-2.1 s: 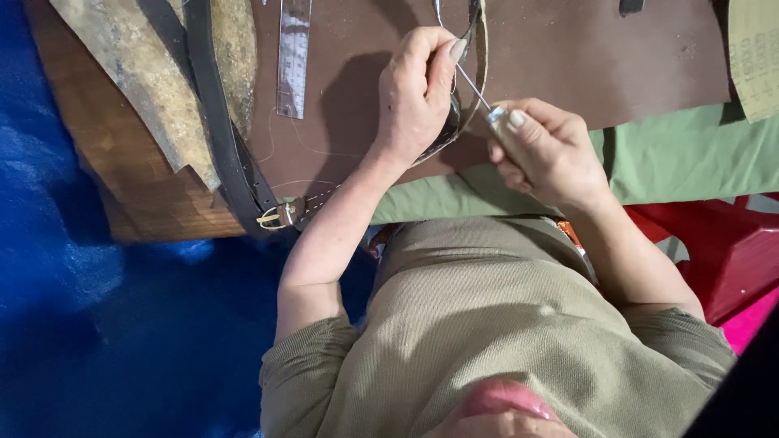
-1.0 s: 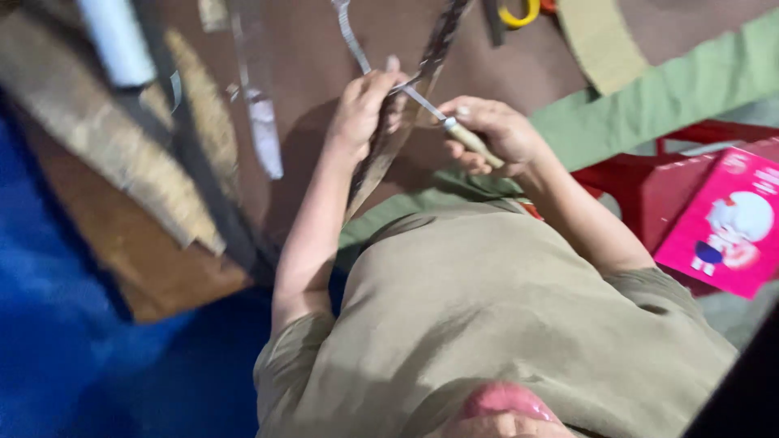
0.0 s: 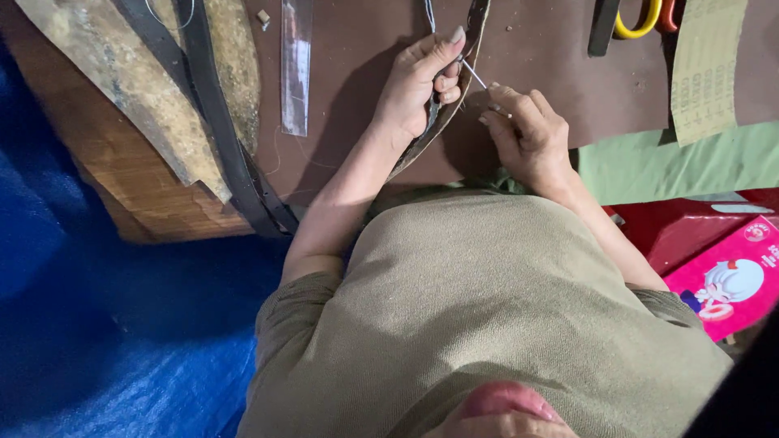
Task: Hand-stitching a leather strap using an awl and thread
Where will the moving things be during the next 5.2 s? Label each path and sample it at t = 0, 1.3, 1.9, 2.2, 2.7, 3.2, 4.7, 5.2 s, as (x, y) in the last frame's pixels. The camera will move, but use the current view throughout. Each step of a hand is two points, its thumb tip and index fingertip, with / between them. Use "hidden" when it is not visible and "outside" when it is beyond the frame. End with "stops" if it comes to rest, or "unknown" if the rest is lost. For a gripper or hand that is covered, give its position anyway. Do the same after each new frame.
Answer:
wooden-handled awl: (497, 102) (498, 113) (501, 127) (504, 124) (484, 122) (489, 131) (488, 134) (510, 126)
brown leather strap with buckle: (458, 95) (480, 93) (472, 103) (473, 103) (470, 99) (465, 101) (476, 104) (479, 103)
white thread: (431, 19) (454, 48) (453, 43) (454, 46) (450, 40) (449, 38) (454, 45) (458, 47)
left hand: (462, 39)/(453, 55) (461, 70)/(460, 68) (452, 63)/(455, 61) (453, 66)/(460, 54) (463, 60)/(461, 67) (457, 51)/(452, 64) (454, 68)/(457, 71) (461, 71)/(465, 65)
right hand: (488, 113)/(494, 94) (488, 123)/(495, 103) (505, 110)/(486, 115) (509, 104)/(488, 113) (480, 127)/(475, 116) (495, 112)/(474, 122) (496, 120)/(481, 121) (513, 112)/(493, 121)

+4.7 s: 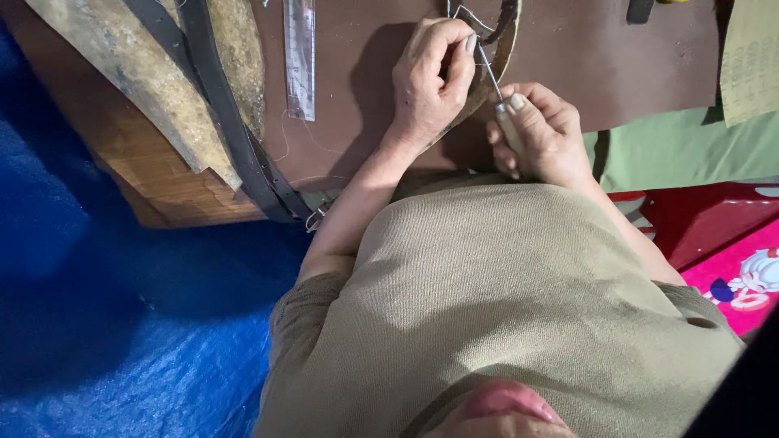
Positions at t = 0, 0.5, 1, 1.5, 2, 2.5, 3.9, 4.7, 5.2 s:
wooden-handled awl: (503, 113) (528, 103) (527, 101) (507, 95) (510, 101) (514, 103) (522, 109) (528, 107) (529, 104)
brown leather strap with buckle: (489, 80) (493, 78) (494, 79) (491, 76) (493, 72) (503, 72) (507, 55) (499, 74) (498, 73)
white thread: (465, 12) (469, 14) (467, 16) (466, 13) (465, 10) (470, 10) outside (487, 5) (487, 9)
left hand: (464, 39)/(468, 42) (473, 42)/(477, 35) (474, 41)/(473, 41) (470, 41)/(469, 49) (467, 39)/(470, 39) (495, 47)/(487, 23) (480, 42)/(486, 36) (472, 43)/(477, 39) (473, 46)/(481, 38)
right hand: (511, 97)/(495, 99) (532, 87)/(509, 97) (533, 85)/(507, 94) (507, 97)/(508, 89) (505, 107)/(513, 93) (520, 96)/(507, 98) (532, 81)/(504, 94) (537, 82)/(508, 100) (537, 84)/(509, 98)

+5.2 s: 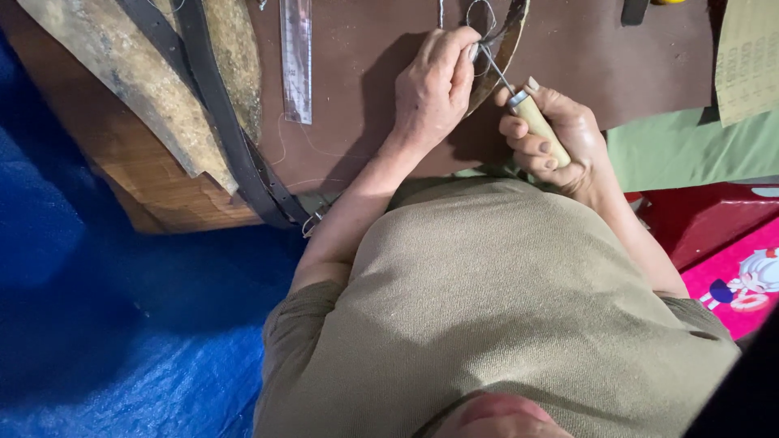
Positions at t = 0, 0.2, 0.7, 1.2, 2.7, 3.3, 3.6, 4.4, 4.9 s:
left hand: (467, 49)/(474, 41) (468, 56)/(476, 47) (490, 61)/(480, 64) (494, 38)/(480, 52) (479, 50)/(486, 44) (483, 52)/(489, 43) (479, 51)/(484, 46) (482, 59)/(485, 56) (501, 57)/(490, 58)
right hand: (530, 86)/(503, 100) (536, 87)/(509, 102) (544, 95)/(527, 96) (522, 106)/(512, 111) (530, 102)/(506, 110) (539, 101)/(512, 103) (537, 101)/(511, 105) (528, 111)/(522, 110) (528, 105)/(521, 107)

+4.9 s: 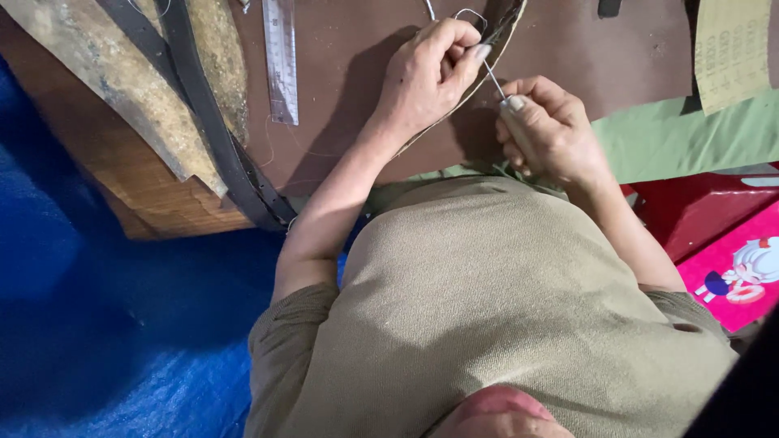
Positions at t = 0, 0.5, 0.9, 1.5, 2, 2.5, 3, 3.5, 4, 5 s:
wooden-handled awl: (508, 107) (493, 110) (504, 119) (507, 124) (504, 114) (498, 116) (509, 125) (499, 116) (501, 122) (514, 127)
white thread: (469, 13) (469, 14) (477, 19) (474, 23) (480, 20) (477, 19) (474, 23) (474, 22) (475, 30) (471, 30)
left hand: (482, 51)/(472, 52) (475, 32)/(460, 47) (476, 51)/(467, 45) (457, 58)/(463, 55) (460, 60)/(470, 38) (476, 49)/(473, 51) (477, 48)/(471, 52) (472, 47)/(467, 50) (476, 49)/(471, 53) (465, 60)/(473, 53)
right hand: (510, 99)/(504, 101) (491, 118)/(491, 104) (511, 107)/(498, 108) (517, 109)/(494, 112) (496, 125)/(504, 109) (487, 127)/(493, 110) (519, 113)/(495, 119) (489, 127)/(495, 117) (488, 135)/(499, 116) (526, 115)/(492, 128)

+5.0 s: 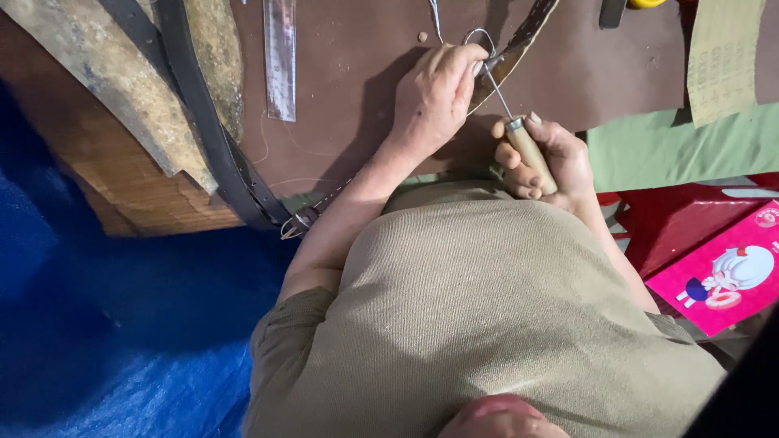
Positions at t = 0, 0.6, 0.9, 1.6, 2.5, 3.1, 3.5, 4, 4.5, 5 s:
wooden-handled awl: (517, 131) (510, 122) (508, 122) (577, 85) (600, 46) stops
brown leather strap with buckle: (494, 75) (488, 82) (484, 82) (479, 85) (484, 89) (493, 93) (490, 87) (479, 73) (481, 69) (470, 71)
white thread: (478, 33) (482, 29) (482, 28) (481, 30) (499, 47) (505, 43) (493, 53) (483, 41) (485, 35) (480, 31)
left hand: (471, 63)/(479, 56) (468, 61)/(478, 44) (462, 59)/(474, 39) (459, 60)/(470, 39) (465, 69)/(473, 44) (482, 76)/(487, 69) (485, 72)/(504, 51) (484, 83)/(475, 62) (473, 68)/(475, 57) (453, 52)/(460, 48)
right hand: (531, 120)/(496, 132) (504, 128)/(505, 120) (496, 135)/(508, 117) (559, 84)/(575, 71) (501, 96)/(525, 106) (512, 84)/(516, 102) (504, 78)/(514, 99) (495, 67)/(490, 75) (487, 59)/(491, 69) (493, 66)/(499, 78)

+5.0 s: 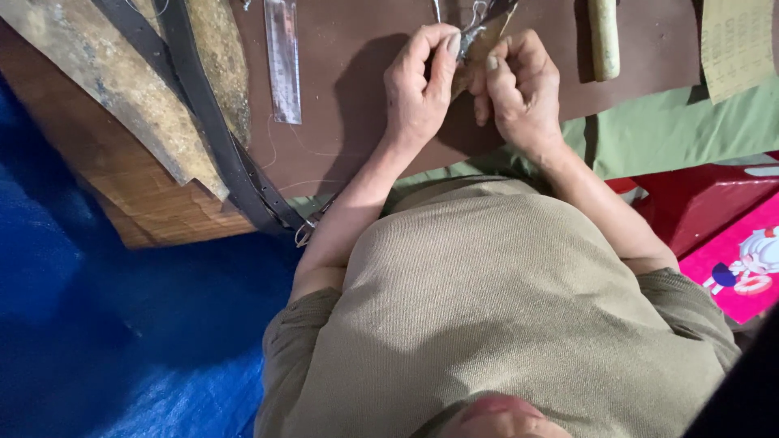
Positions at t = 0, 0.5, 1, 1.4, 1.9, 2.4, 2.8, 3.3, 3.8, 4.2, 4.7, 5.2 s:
white thread: (476, 19) (475, 21) (475, 25) (475, 26) (474, 24) (474, 34) (479, 33) (478, 39) (478, 38) (477, 51) (475, 50) (485, 66)
left hand: (449, 43)/(457, 39) (465, 53)/(469, 44) (465, 50)/(467, 48) (460, 49)/(464, 45) (465, 53)/(469, 51) (461, 56)/(465, 52) (465, 57)/(468, 52) (461, 60)/(467, 55) stops
right hand: (492, 54)/(498, 66) (487, 51)/(485, 40) (489, 54)/(492, 55) (490, 58)/(490, 59) (481, 51)/(481, 57) (492, 71)/(484, 71) (488, 70)/(488, 61) (485, 71)/(485, 77) (475, 68)/(483, 59) (492, 80)/(489, 76) (481, 60)/(487, 69) (527, 60)/(513, 54)

